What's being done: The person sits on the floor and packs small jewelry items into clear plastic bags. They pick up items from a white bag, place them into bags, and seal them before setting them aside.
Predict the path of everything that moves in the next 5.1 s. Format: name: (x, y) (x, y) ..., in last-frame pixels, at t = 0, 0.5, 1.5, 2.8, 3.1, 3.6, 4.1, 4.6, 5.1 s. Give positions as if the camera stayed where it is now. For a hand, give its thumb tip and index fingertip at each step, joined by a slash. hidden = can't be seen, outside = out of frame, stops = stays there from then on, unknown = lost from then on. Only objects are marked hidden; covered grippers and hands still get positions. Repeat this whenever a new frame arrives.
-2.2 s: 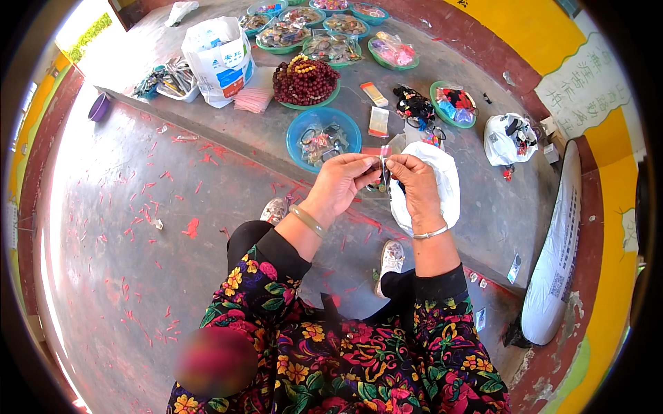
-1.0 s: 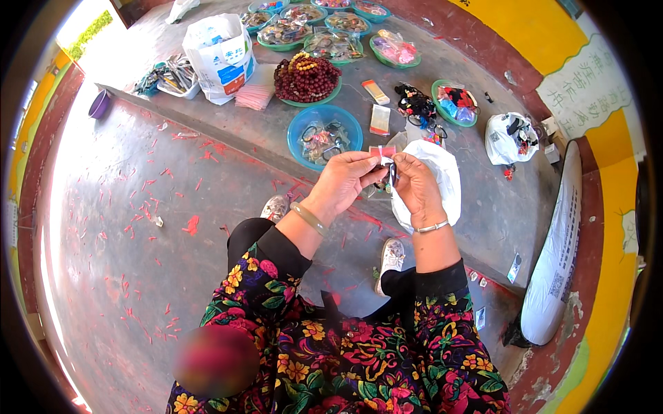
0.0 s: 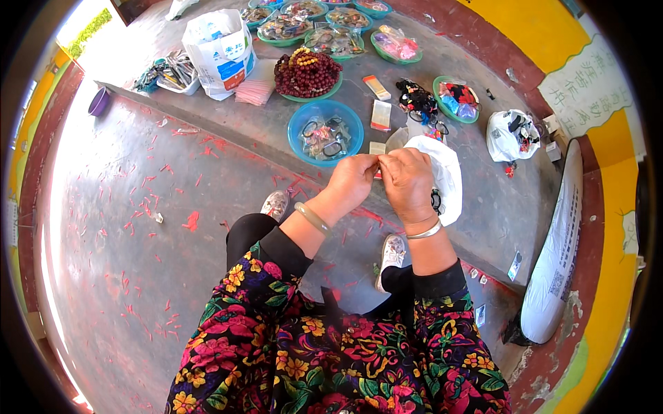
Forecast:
clear plastic bag with black hair ties: (378, 171) (379, 170) (380, 170) (351, 156) (350, 157) (350, 156) (344, 151) stops
thin red adhesive backing strip: hidden hidden hidden (393, 159) (375, 171) (365, 180) (370, 186) (362, 206) (368, 178)
left hand: (376, 167)/(383, 159) (374, 168)/(383, 162) (375, 170)/(381, 164) (345, 138)/(352, 138) (345, 138)/(351, 137) (345, 137)/(350, 135) (337, 131)/(343, 130) stops
right hand: (384, 164)/(385, 162) (385, 167)/(386, 163) (384, 168)/(387, 165) (400, 159)/(396, 157) (386, 174)/(382, 172) (369, 200)/(371, 184) (374, 211)/(374, 205) (381, 211)/(365, 201) (368, 190)/(372, 191)

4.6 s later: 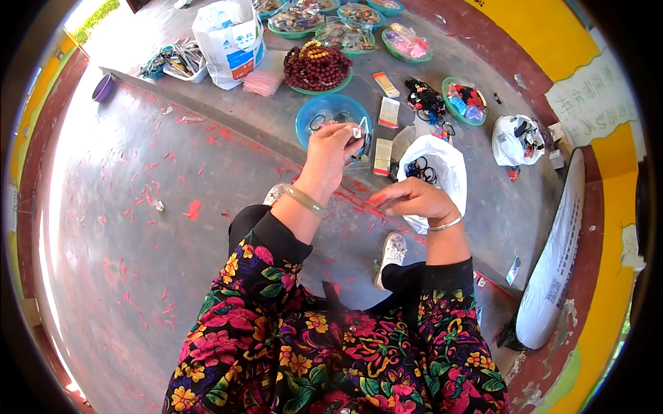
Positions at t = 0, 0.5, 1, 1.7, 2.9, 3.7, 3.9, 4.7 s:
clear plastic bag with black hair ties: (358, 142) (358, 143) (357, 146) (360, 147) (364, 151) (387, 168) stops
thin red adhesive backing strip: (370, 202) (377, 174) (375, 169) (372, 161) (379, 172) hidden hidden hidden
left hand: (351, 126)/(359, 126) (352, 126)/(358, 125) (351, 126)/(357, 126) (354, 127)/(360, 128) (356, 130)/(363, 131) (383, 150)/(389, 151) (383, 152)/(389, 155) (377, 145)/(388, 152)
right hand: (389, 208)/(373, 197) (377, 186)/(380, 187) (383, 208)/(375, 196) (398, 186)/(403, 190) (402, 168)/(392, 162) (397, 157)/(396, 151) (399, 158)/(395, 151) (400, 161)/(397, 157)

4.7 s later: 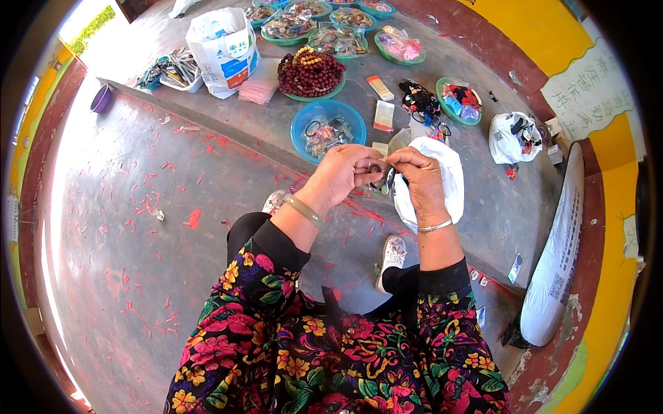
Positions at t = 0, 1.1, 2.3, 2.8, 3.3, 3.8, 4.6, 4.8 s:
clear plastic bag with black hair ties: (381, 177) (380, 172) (380, 174) (381, 175) (381, 173) (371, 163) (370, 160) (375, 165)
left hand: (369, 149)/(380, 156) (375, 154)/(380, 155) (383, 161)/(385, 159) (378, 158)/(381, 161) (378, 157)/(382, 165) (359, 139)/(366, 149) (362, 142)/(366, 148) (369, 149)/(373, 155)
right hand: (394, 164)/(390, 160) (390, 158)/(388, 151) (392, 160)/(392, 160) (392, 155)/(391, 161) (398, 151)/(392, 158) (387, 161)/(382, 166) (387, 164)/(383, 163) (387, 172)/(383, 168)

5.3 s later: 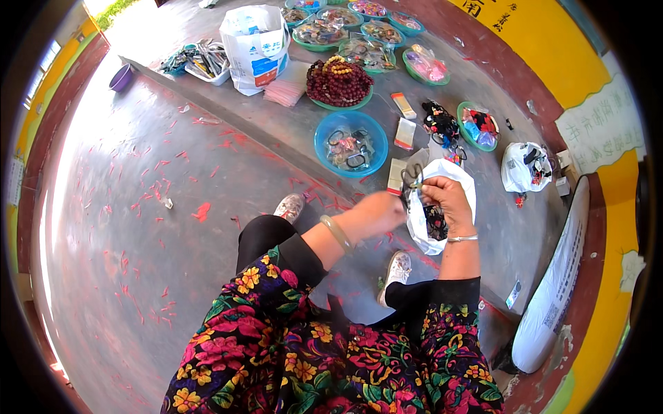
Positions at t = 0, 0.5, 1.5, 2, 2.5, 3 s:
clear plastic bag with black hair ties: (411, 179) (355, 152) stops
left hand: (404, 218)/(397, 217) (382, 248)/(376, 244) (376, 248)/(367, 245) (371, 249)/(363, 244) (376, 233)/(367, 232) (404, 166)/(407, 165)
right hand: (423, 188)/(420, 184) (390, 156)/(387, 156) (385, 190)/(392, 189) (384, 196)/(400, 187) (401, 180)/(400, 183) (409, 189)/(406, 185)

